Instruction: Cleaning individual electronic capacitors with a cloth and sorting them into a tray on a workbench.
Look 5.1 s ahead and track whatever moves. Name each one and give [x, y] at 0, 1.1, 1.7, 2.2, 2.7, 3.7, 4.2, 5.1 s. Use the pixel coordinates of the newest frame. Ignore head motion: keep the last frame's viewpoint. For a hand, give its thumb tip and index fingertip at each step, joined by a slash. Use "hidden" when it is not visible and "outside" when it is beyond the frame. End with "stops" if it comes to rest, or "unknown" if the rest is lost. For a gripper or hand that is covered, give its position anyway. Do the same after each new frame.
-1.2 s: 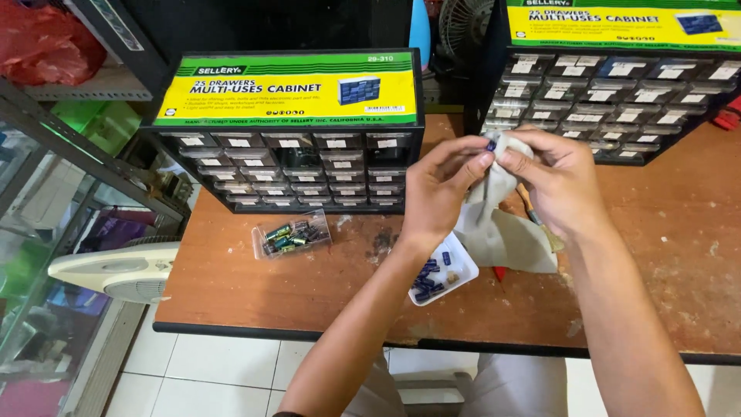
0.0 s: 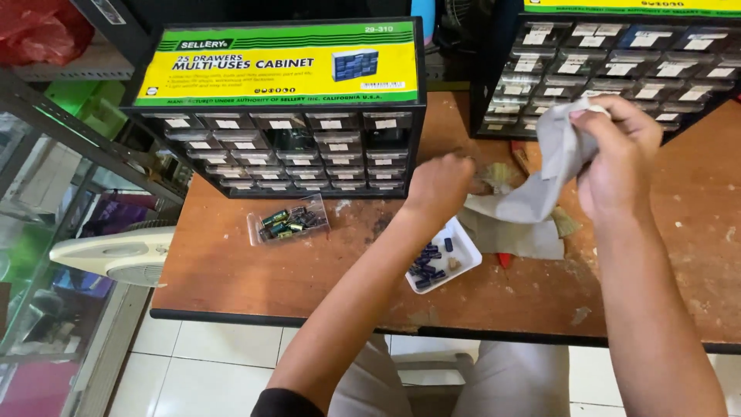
light grey cloth: [546, 180] [496, 198] [493, 209] [495, 214] [495, 208] [495, 205] [498, 208] [489, 201]
small blue capacitor: hidden hidden hidden hidden hidden [486, 165] [488, 165] [475, 152]
left hand: [449, 180]/[459, 185] [446, 258]/[441, 238] [444, 254]/[446, 247] [452, 231]/[457, 221] [472, 167]/[457, 162] [476, 161]/[473, 144] [476, 158]/[476, 149] [464, 151]/[455, 139]
right hand: [574, 116]/[574, 117] [470, 165]/[466, 153] [466, 180]/[460, 165] [470, 183]/[464, 167] [485, 173]/[485, 161] [501, 166]/[500, 158] [501, 163]/[501, 167] [479, 150]/[487, 137]

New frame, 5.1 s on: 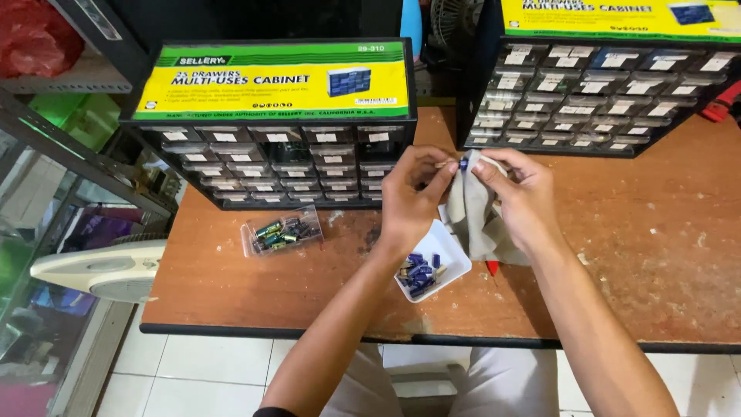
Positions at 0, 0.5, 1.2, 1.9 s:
left hand: [454, 163]/[445, 153] [464, 176]/[458, 159] [472, 177]/[469, 168] [460, 184]/[462, 175]
right hand: [468, 162]/[476, 150] [471, 181]/[480, 163] [480, 165]/[483, 161] [474, 177]/[476, 164]

